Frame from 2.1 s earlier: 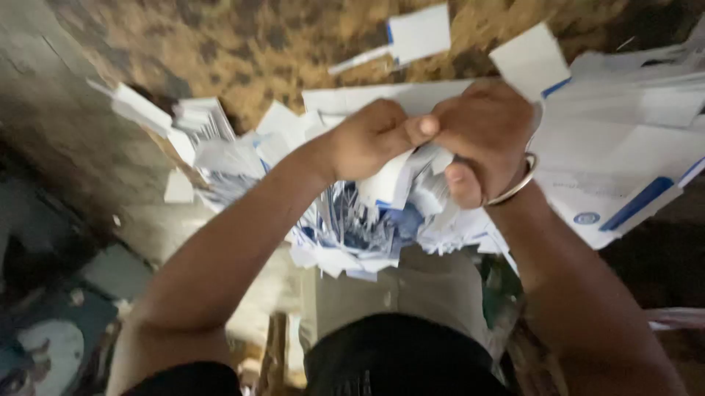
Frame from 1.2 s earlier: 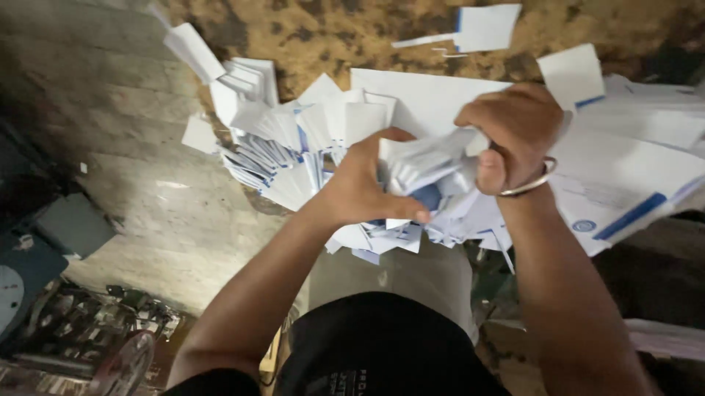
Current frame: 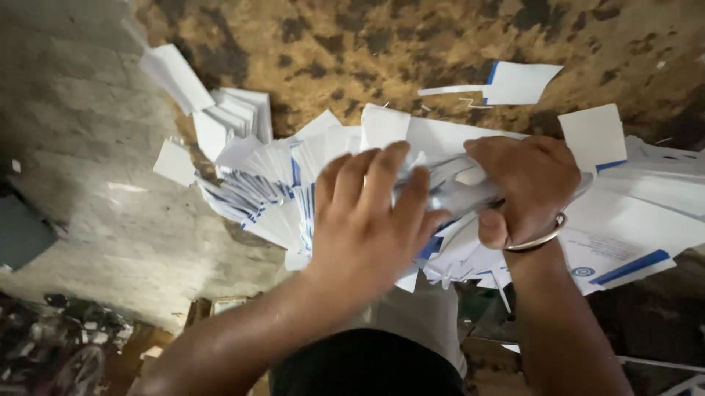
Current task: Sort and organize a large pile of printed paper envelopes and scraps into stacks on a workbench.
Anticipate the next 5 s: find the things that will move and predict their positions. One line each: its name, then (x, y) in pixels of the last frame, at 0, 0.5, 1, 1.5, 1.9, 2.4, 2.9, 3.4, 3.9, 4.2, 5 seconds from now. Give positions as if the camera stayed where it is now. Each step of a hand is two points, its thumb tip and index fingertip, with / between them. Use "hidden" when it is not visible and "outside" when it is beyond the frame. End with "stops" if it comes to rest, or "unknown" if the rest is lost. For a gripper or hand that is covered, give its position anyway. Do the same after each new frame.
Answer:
stack of white and blue printed envelope blanks: (523, 209) (552, 219) (538, 219) (529, 220) (542, 230) (554, 229) (530, 214) (498, 242) (468, 231) (467, 221) (456, 208)
bunch of white and blue paper offcuts: (303, 204) (365, 204) (357, 205) (363, 233) (363, 233) (395, 242) (360, 221) (307, 256) (309, 243) (305, 226) (262, 227)
left hand: (441, 219)/(419, 167) (452, 242)/(441, 209) (486, 273)/(448, 254) (328, 203)/(280, 173) (462, 226)/(427, 193) (477, 242)/(462, 237) (454, 281)/(439, 221) (411, 261)/(378, 192) (390, 257)/(349, 247) (381, 240)/(358, 239) (362, 280)/(314, 232)
right hand: (483, 206)/(473, 146) (525, 244)/(485, 183) (547, 243)/(488, 193) (502, 212)/(475, 171) (505, 224)/(474, 177) (549, 252)/(497, 203) (524, 235)/(484, 179) (487, 229)/(465, 178) (441, 189)/(438, 152) (439, 181)/(441, 145) (450, 176)/(459, 126)

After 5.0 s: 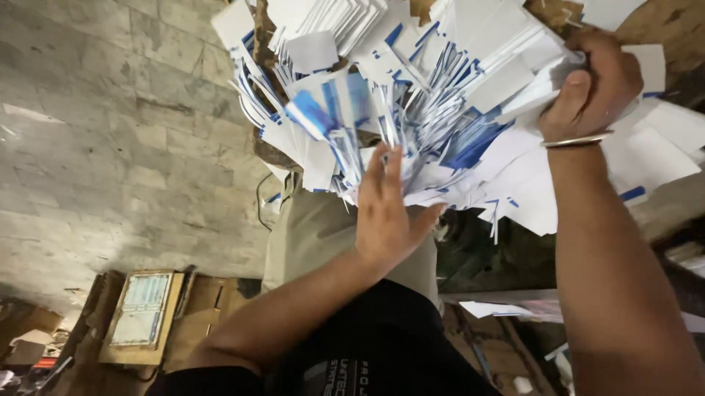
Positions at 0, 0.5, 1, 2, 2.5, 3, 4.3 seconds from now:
stack of white and blue printed envelope blanks: (556, 126) (567, 132) (575, 136) (586, 143) (592, 147) (599, 155) (584, 155)
bunch of white and blue paper offcuts: (369, 121) (389, 127) (367, 135) (364, 106) (364, 108) (378, 123) (380, 126)
left hand: (435, 202)/(392, 146) (448, 184)/(422, 193) (215, 72)/(123, 21) (456, 178)/(418, 142) (426, 196)/(404, 181) (467, 203)/(447, 159) (440, 183)/(416, 167)

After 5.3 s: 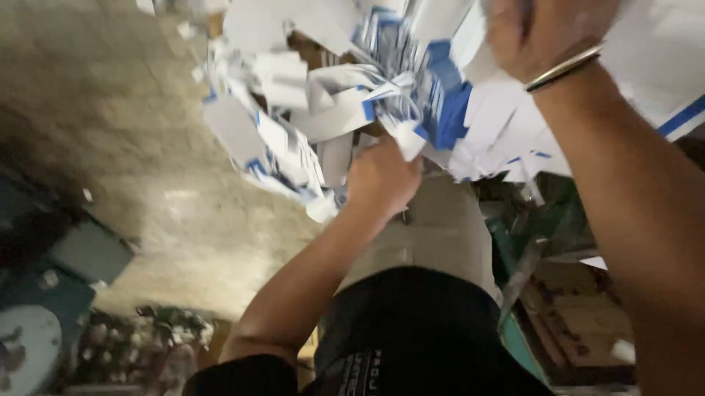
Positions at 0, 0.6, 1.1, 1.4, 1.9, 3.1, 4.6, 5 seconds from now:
stack of white and blue printed envelope blanks: (540, 77) (521, 117) (509, 94) (509, 89) (483, 101) (500, 86) (464, 91) (457, 108)
bunch of white and blue paper offcuts: (325, 121) (331, 150) (142, 172) (194, 102) hidden hidden hidden hidden
bundle of long white paper trim strips: hidden hidden hidden hidden hidden outside outside (679, 17)
left hand: (417, 155)/(393, 154) (398, 207)/(396, 194) (209, 191)/(199, 185) (231, 142)/(158, 153) (416, 150)/(328, 119) (548, 86)/outside (536, 91)/(502, 13) (536, 98)/(498, 12)
right hand: (502, 25)/(509, 9) (483, 77)/(485, 34) (463, 50)/(478, 16) (469, 43)/(474, 1) (497, 75)/(536, 20) (565, 172)/(599, 132) (607, 95)/(635, 35) (626, 86)/(588, 72)

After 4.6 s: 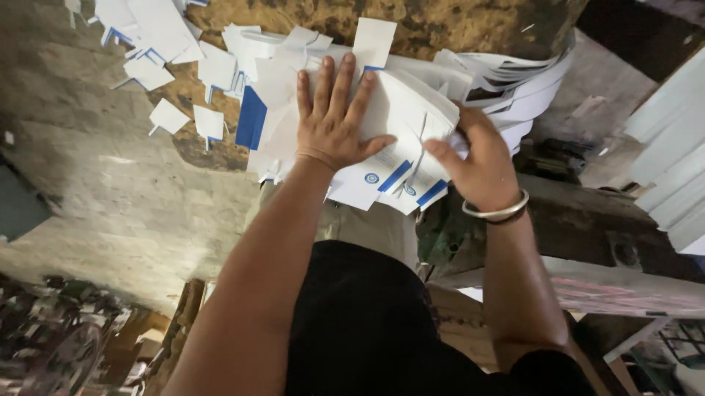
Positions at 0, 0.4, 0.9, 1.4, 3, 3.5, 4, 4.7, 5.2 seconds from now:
stack of white and blue printed envelope blanks: (344, 126) (337, 139) (340, 134) (338, 134) (354, 119) (354, 119) (354, 119) (354, 119) (337, 85)
bundle of long white paper trim strips: (496, 99) (474, 106) (456, 118) (446, 122) (688, 164) (349, 104) (94, 59) hidden hidden
bundle of long white paper trim strips: hidden hidden hidden hidden hidden hidden hidden (515, 68) (508, 37)
left hand: (395, 138)/(369, 75) (390, 143)/(366, 73) (389, 142)/(368, 74) (374, 129)/(368, 76) (401, 131)/(370, 67) (430, 129)/(400, 66) (391, 115)/(386, 65) (384, 97)/(356, 26) (433, 80)/(413, 4)
right hand: (423, 148)/(440, 110) (423, 141)/(417, 129) (395, 139)/(406, 138) (367, 150)/(400, 153) outside unknown

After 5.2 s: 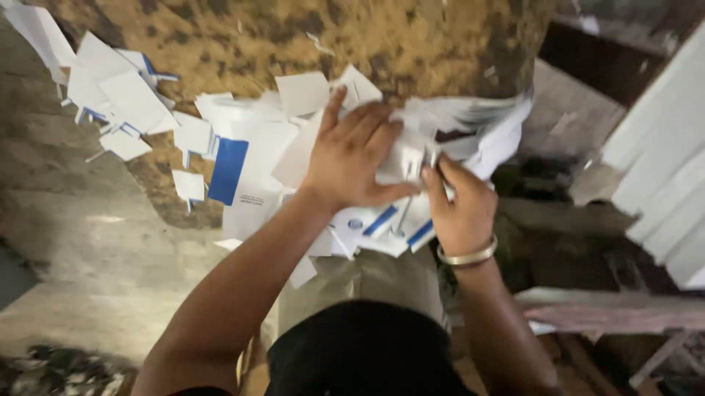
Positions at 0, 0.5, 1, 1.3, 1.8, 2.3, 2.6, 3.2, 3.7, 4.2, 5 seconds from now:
stack of white and blue printed envelope blanks: (325, 181) (328, 180) (325, 178) (324, 179) (320, 178) (324, 178) (322, 179) (295, 183) (314, 212) (305, 176) (312, 166)
bundle of long white paper trim strips: (485, 137) (461, 144) (460, 136) (457, 139) (475, 149) (465, 138) (467, 146) (531, 140) outside hidden hidden
bundle of thin white paper trim strips: hidden hidden hidden hidden hidden hidden hidden hidden (403, 58) (403, 58) (456, 74)
left hand: (419, 186)/(392, 120) (401, 204)/(382, 142) (399, 209)/(381, 142) (399, 201)/(381, 144) (402, 193)/(382, 142) (407, 205)/(385, 142) (408, 198)/(384, 142) (388, 228)/(372, 168) (388, 165)/(377, 122) (389, 196)/(366, 145) (405, 183)/(376, 130)
right hand: (424, 174)/(437, 157) (421, 164)/(409, 162) (417, 167)/(414, 181) (408, 175)/(424, 181) (460, 168)/(439, 170) (423, 170)/(419, 178) (416, 189)/(424, 191) (311, 123)/(320, 118) outside (432, 100)/(464, 52) (414, 141)/(436, 104)

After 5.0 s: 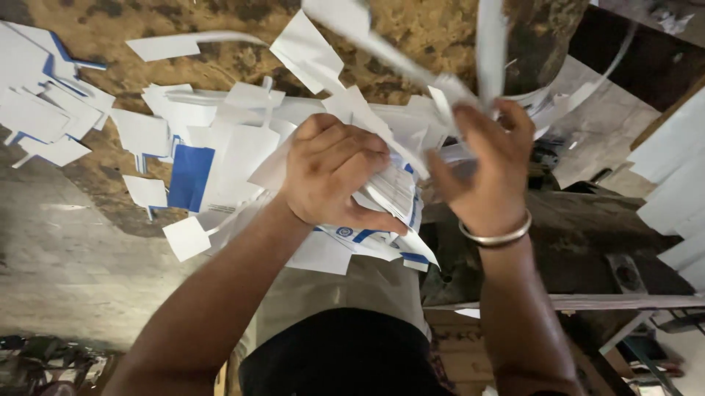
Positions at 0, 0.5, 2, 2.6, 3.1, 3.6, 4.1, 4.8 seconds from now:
stack of white and blue printed envelope blanks: (297, 187) (307, 188) (339, 161) (337, 161) (340, 155) (331, 179) (308, 206) (342, 206)
bundle of thin white paper trim strips: (485, 99) (484, 109) (512, 116) (512, 125) (505, 124) (568, 193) hidden hidden
left hand: (413, 229)/(377, 163) (418, 225)/(383, 162) (434, 185)/(407, 119) (434, 191)/(405, 137) (432, 216)/(404, 151) (426, 222)/(409, 157) (419, 235)/(405, 163) (418, 242)/(407, 157)
right hand: (420, 158)/(451, 120) (440, 148)/(460, 130) (471, 144)/(488, 95) (439, 165)/(444, 137) (433, 155)/(409, 161) (678, 218)/(618, 206) unknown

